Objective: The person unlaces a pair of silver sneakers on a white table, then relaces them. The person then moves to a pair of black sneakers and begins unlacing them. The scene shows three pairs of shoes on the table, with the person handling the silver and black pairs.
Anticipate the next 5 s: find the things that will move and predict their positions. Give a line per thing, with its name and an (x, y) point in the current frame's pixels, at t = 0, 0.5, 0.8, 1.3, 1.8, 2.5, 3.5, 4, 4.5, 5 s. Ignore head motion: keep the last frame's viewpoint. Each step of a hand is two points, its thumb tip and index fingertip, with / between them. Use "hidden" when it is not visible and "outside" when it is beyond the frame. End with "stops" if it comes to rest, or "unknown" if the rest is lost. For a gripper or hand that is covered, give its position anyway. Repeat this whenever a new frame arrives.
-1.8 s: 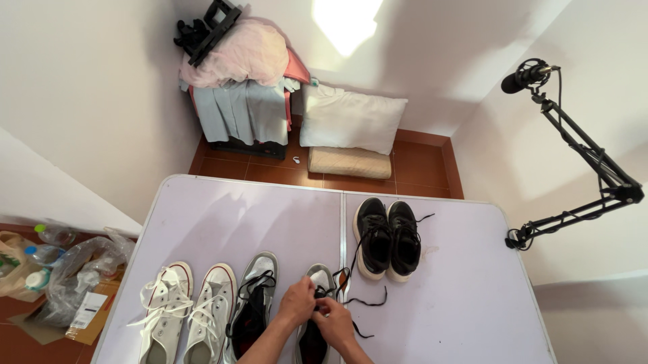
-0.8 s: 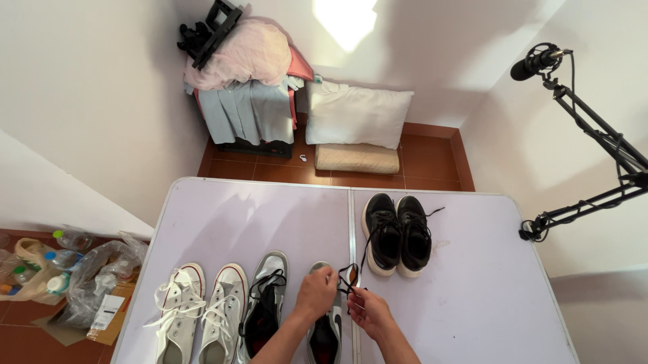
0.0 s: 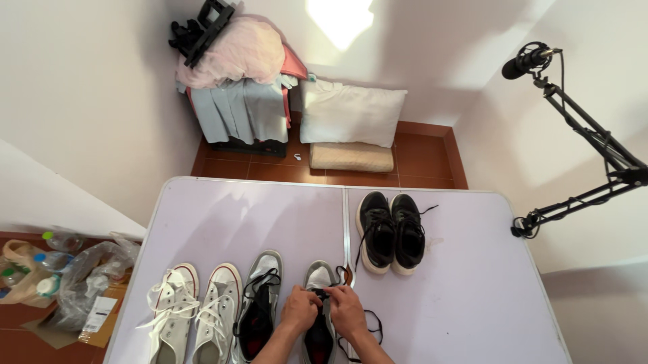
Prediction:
left hand: (314, 306)/(319, 306) (318, 307)/(317, 290) (317, 310)/(318, 303) (312, 312)/(307, 295) (315, 309)/(314, 298) (308, 283)/(310, 273) (315, 288)/(318, 279) (319, 272)/(317, 283) (319, 319)/(314, 316) (317, 317)/(316, 298)
right hand: (331, 296)/(326, 289) (338, 305)/(345, 307) (324, 298)/(328, 298) (319, 299)/(321, 299) (327, 294)/(330, 291) (318, 299)/(318, 304) (332, 269)/(325, 273) (337, 302)/(335, 296) (322, 293)/(325, 294) (319, 295)/(326, 297)

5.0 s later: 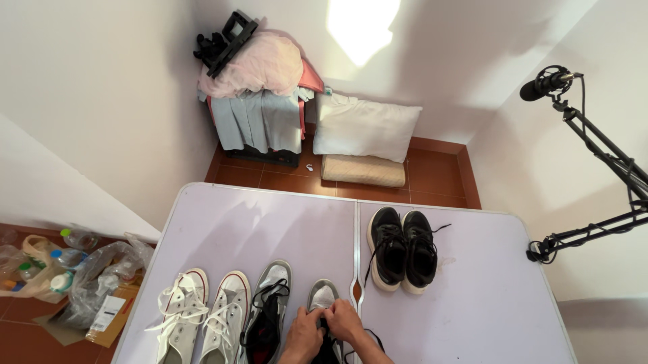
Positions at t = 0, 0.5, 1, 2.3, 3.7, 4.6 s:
left hand: (324, 331)/(324, 312) (324, 333)/(325, 311) (338, 318)/(329, 314) (321, 285)/(319, 275) (319, 312)/(316, 315) (328, 295)/(335, 306)
right hand: (326, 309)/(333, 311) (326, 311)/(325, 301) (328, 301)/(329, 290) (346, 297)/(342, 300) (336, 323)/(331, 318) (338, 301)/(335, 297)

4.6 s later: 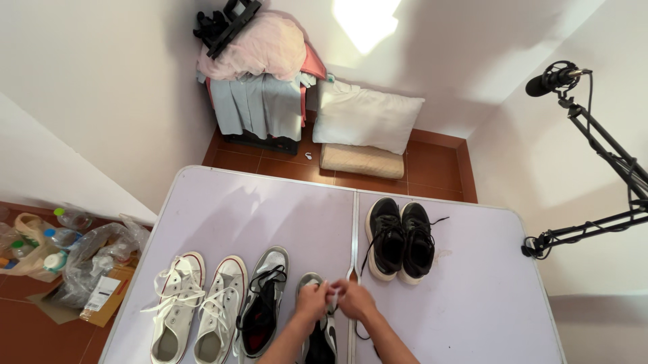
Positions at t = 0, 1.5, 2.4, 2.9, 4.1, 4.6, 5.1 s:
silver sneaker with black laces: (316, 324) (322, 321) (324, 322) (326, 326) (308, 287) (300, 289) (295, 285)
black sneaker with white sole: (384, 239) (384, 239) (384, 239) (384, 239) (384, 239) (383, 236) (374, 260)
left hand: (326, 283)/(332, 294) (320, 303)/(319, 299) (320, 278)/(318, 282) (354, 231)/(351, 229) (314, 299)/(320, 286) (306, 326)/(301, 316) (307, 309)/(299, 297)
right hand: (336, 290)/(333, 285) (358, 282)/(362, 266) (336, 268)/(333, 263) (328, 291)/(344, 267) (322, 294)/(320, 294) (361, 274)/(362, 260) (372, 290)/(374, 280)

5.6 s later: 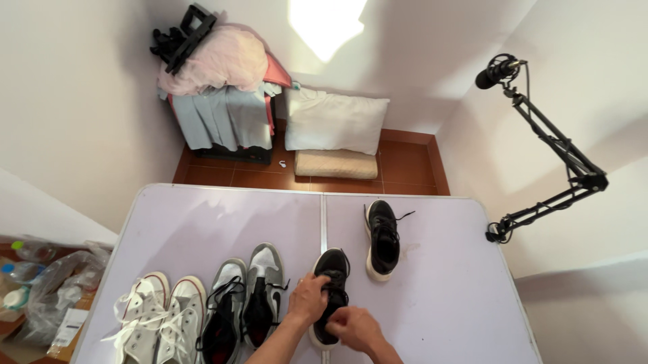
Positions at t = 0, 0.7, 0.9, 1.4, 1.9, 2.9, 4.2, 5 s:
left hand: (323, 291)/(326, 281) (327, 301)/(323, 290) (323, 308)/(318, 293) (324, 304)/(324, 295) (327, 300)/(324, 297) (306, 299)/(304, 296) (320, 296)/(320, 296) (306, 281)/(311, 283)
right hand: (332, 327)/(334, 325) (343, 290)/(345, 292) (344, 287)/(340, 290) (347, 292)/(342, 288) (346, 319)/(356, 304) (392, 264)/(388, 259) (344, 290)/(344, 284) (329, 295)/(332, 301)

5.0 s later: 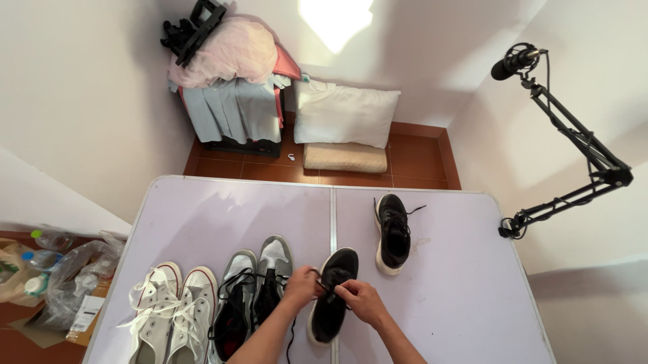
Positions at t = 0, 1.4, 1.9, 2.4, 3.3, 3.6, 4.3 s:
black sneaker with white sole: (333, 295) (330, 295) (329, 304) (347, 305) (345, 317) (348, 317) (336, 308)
left hand: (314, 273)/(319, 276) (331, 331)/(328, 317) (340, 330)/(339, 326) (335, 282)/(339, 299) (311, 289)/(306, 276) (341, 325)/(338, 315) (327, 313)/(329, 303)
right hand: (337, 288)/(339, 293) (338, 304)/(342, 301) (350, 264)/(349, 264) (342, 297)/(334, 289) (360, 313)/(352, 300) (352, 323)/(352, 319) (382, 285)/(377, 288)

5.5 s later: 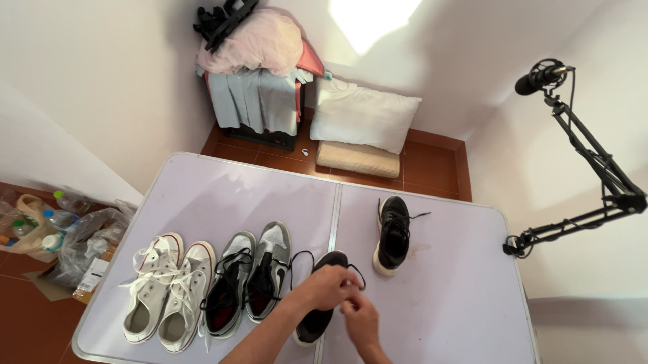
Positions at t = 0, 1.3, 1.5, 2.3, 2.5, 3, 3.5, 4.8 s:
left hand: (354, 286)/(356, 283) (317, 298)/(326, 284) (320, 300)/(331, 286) (316, 302)/(316, 298) (318, 301)/(315, 301) (326, 300)/(326, 294) (330, 291)/(334, 297) (330, 262)/(333, 251)

